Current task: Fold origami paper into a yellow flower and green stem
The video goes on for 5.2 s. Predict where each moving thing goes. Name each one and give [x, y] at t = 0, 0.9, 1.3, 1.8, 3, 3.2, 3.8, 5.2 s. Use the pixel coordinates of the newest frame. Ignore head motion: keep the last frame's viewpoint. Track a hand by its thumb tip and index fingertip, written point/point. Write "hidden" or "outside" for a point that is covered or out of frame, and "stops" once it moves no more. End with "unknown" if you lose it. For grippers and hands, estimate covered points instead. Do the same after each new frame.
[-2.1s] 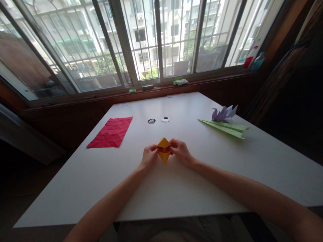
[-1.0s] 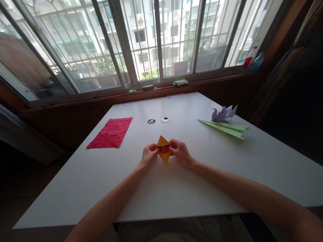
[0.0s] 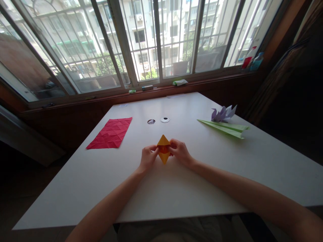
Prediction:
yellow origami piece: [164, 149] [164, 150] [163, 150] [163, 150] [165, 150] [162, 152] [162, 154] [161, 157]
left hand: [162, 146]/[164, 149] [162, 147]/[164, 150] [162, 148]/[163, 150] [162, 147]/[163, 150] [162, 147]/[162, 141] [160, 147]/[163, 143] [160, 147]/[163, 151] [161, 149]/[165, 149]
right hand: [166, 146]/[169, 149] [167, 147]/[168, 149] [167, 148]/[168, 150] [166, 148]/[167, 149] [165, 149]/[163, 150] [163, 150]/[162, 154] [167, 149]/[171, 155] [167, 153]/[170, 157]

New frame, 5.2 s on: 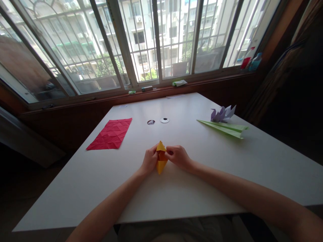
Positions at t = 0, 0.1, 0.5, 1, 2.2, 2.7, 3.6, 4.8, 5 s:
yellow origami piece: [161, 157] [161, 157] [162, 159] [164, 159] [162, 148] [161, 152] [161, 148] [184, 125] [194, 123]
left hand: [161, 149]/[165, 149] [161, 150]/[165, 150] [161, 151]/[166, 151] [162, 152]/[165, 154] [161, 148]/[163, 153] [162, 151]/[163, 143] [158, 145]/[161, 147] [156, 143]/[160, 143] [156, 143]/[160, 143]
right hand: [167, 153]/[170, 158] [167, 153]/[170, 157] [165, 154]/[169, 156] [166, 152]/[168, 156] [167, 149]/[171, 154] [168, 151]/[171, 155] [164, 148]/[166, 151] [189, 125]/[191, 122] [199, 122]/[202, 120]

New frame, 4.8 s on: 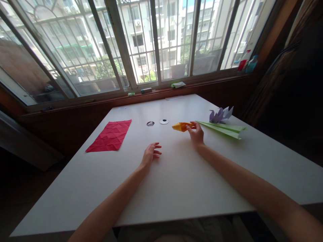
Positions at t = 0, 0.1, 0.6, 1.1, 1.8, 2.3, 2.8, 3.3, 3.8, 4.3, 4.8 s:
yellow origami piece: [183, 126] [193, 124] [197, 124] [199, 123] [196, 124] stops
red creased paper sheet: [110, 136] [110, 136] [110, 136] [110, 136] [110, 136] [110, 136] [108, 136] [108, 136] [110, 134] [115, 130] [146, 132]
left hand: [155, 144]/[159, 144] [156, 144]/[159, 144] [155, 144]/[158, 144] [155, 145]/[157, 144] [135, 143]/[134, 135] [114, 143]/[111, 139] [116, 143]/[113, 139] [116, 144]/[114, 139] [113, 144]/[112, 138] [113, 140]/[114, 133] [136, 147]/[139, 146]
right hand: [188, 126]/[190, 123] [198, 124]/[201, 121] [207, 123]/[207, 123] [208, 123]/[208, 122] [186, 132]/[184, 132] [184, 135]/[183, 135] [184, 135]/[182, 136] [183, 135]/[182, 136] [183, 135]/[181, 136] [181, 135]/[178, 133] [174, 139]/[174, 122]

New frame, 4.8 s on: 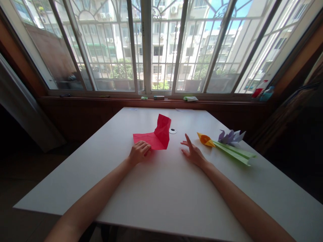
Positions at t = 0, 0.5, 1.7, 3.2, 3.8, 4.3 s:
red creased paper sheet: [155, 137] [159, 142] [159, 143] [166, 158] [166, 158] [169, 163]
left hand: [148, 149]/[151, 149] [150, 152]/[153, 153] [151, 157]/[157, 149] [154, 152]/[157, 151] [152, 147]/[154, 146] unknown
right hand: [183, 150]/[187, 134] [183, 149]/[184, 135] [182, 147]/[183, 144] [175, 155]/[175, 150] [179, 151]/[176, 147] [182, 152]/[181, 150]

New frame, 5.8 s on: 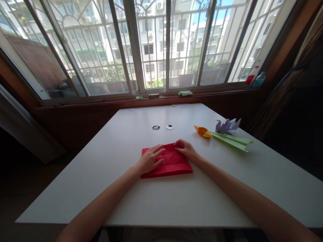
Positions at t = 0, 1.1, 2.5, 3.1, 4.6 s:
red creased paper sheet: [167, 161] [165, 167] [165, 155] [167, 146] [165, 157]
left hand: [162, 160]/[166, 151] [158, 157]/[159, 148] [157, 149]/[158, 147] [156, 149]/[156, 146] [162, 162]/[166, 154]

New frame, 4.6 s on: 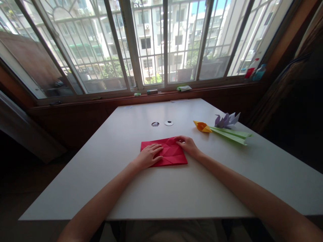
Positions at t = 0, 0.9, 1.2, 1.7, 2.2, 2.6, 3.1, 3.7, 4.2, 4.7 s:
red creased paper sheet: [165, 152] [162, 152] [162, 152] [163, 153] [161, 159] stops
left hand: [163, 158]/[166, 149] [163, 158]/[163, 147] [163, 159]/[160, 144] unknown
right hand: [176, 142]/[173, 140] [172, 152]/[164, 152] [170, 155]/[164, 153] [170, 155]/[164, 153] [169, 152]/[165, 155] [170, 156]/[165, 152] [169, 157]/[164, 153] [173, 157]/[168, 153] [180, 162]/[170, 154] [175, 156]/[170, 155]

